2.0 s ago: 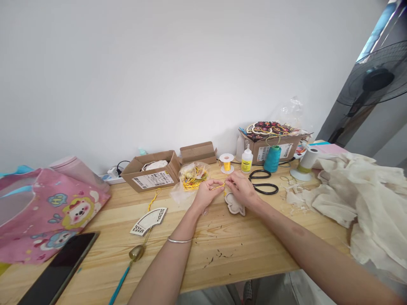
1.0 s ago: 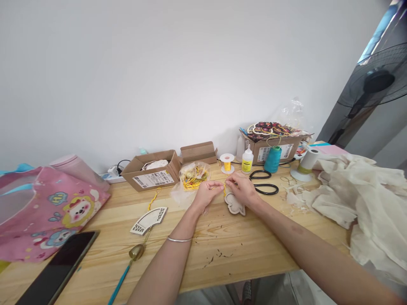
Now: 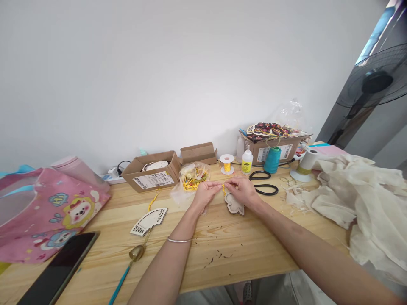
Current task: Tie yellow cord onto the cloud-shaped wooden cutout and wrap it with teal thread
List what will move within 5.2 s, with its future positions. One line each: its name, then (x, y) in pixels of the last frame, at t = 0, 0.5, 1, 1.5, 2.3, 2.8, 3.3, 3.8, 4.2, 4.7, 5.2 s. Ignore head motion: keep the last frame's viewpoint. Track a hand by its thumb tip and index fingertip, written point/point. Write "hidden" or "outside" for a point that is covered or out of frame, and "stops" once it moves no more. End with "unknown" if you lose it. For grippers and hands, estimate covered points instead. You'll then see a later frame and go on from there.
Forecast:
right hand: (226, 184)/(224, 185) (226, 183)/(225, 185) (227, 184)/(225, 185) (227, 183)/(224, 186) (227, 183)/(226, 186) (227, 182)/(224, 185) (232, 179)/(226, 177) (226, 185)/(226, 185) (227, 181)/(222, 181) (221, 188)/(219, 181) (225, 181)/(224, 184)

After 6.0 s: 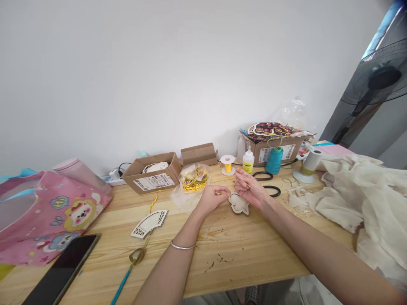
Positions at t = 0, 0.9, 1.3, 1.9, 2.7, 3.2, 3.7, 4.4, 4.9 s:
left hand: (231, 194)/(231, 193) (227, 191)/(227, 191) (227, 192)/(227, 190) (226, 189)/(225, 189) (227, 187)/(227, 188) (224, 187)/(225, 188) stops
right hand: (236, 175)/(237, 171) (224, 186)/(222, 185) (226, 185)/(222, 183) (227, 184)/(226, 186) (225, 181)/(227, 188) (224, 188)/(221, 187) (224, 190)/(223, 188) (224, 191)/(223, 186) (225, 190)/(225, 189)

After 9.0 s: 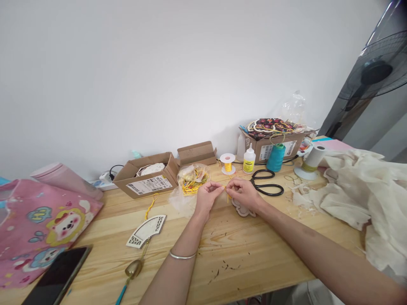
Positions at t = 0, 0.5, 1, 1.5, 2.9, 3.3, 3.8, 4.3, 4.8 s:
right hand: (227, 189)/(227, 192) (229, 188)/(228, 190) (229, 189)/(226, 188) (229, 190)/(228, 191) (227, 191)/(230, 194) (230, 181)/(232, 186) (226, 190)/(220, 184) (226, 188)/(224, 190) (226, 187)/(225, 190)

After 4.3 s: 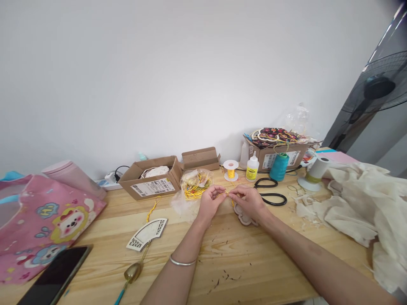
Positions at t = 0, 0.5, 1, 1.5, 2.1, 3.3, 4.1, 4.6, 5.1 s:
right hand: (229, 195)/(227, 196) (230, 194)/(228, 196) (230, 193)/(227, 195) (230, 193)/(229, 196) (230, 192)/(228, 195) (236, 182)/(236, 191) (241, 178)/(240, 186) (232, 188)/(231, 194) (233, 186)/(231, 192)

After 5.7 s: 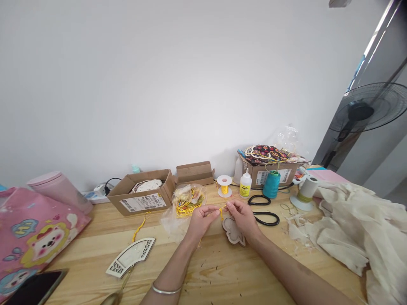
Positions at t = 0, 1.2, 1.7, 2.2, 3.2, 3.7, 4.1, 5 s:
right hand: (226, 201)/(225, 210) (220, 212)/(216, 208) (221, 208)/(222, 213) (222, 205)/(224, 213) (225, 205)/(226, 214) (224, 208)/(227, 217) (225, 207)/(227, 216) (225, 205)/(226, 214)

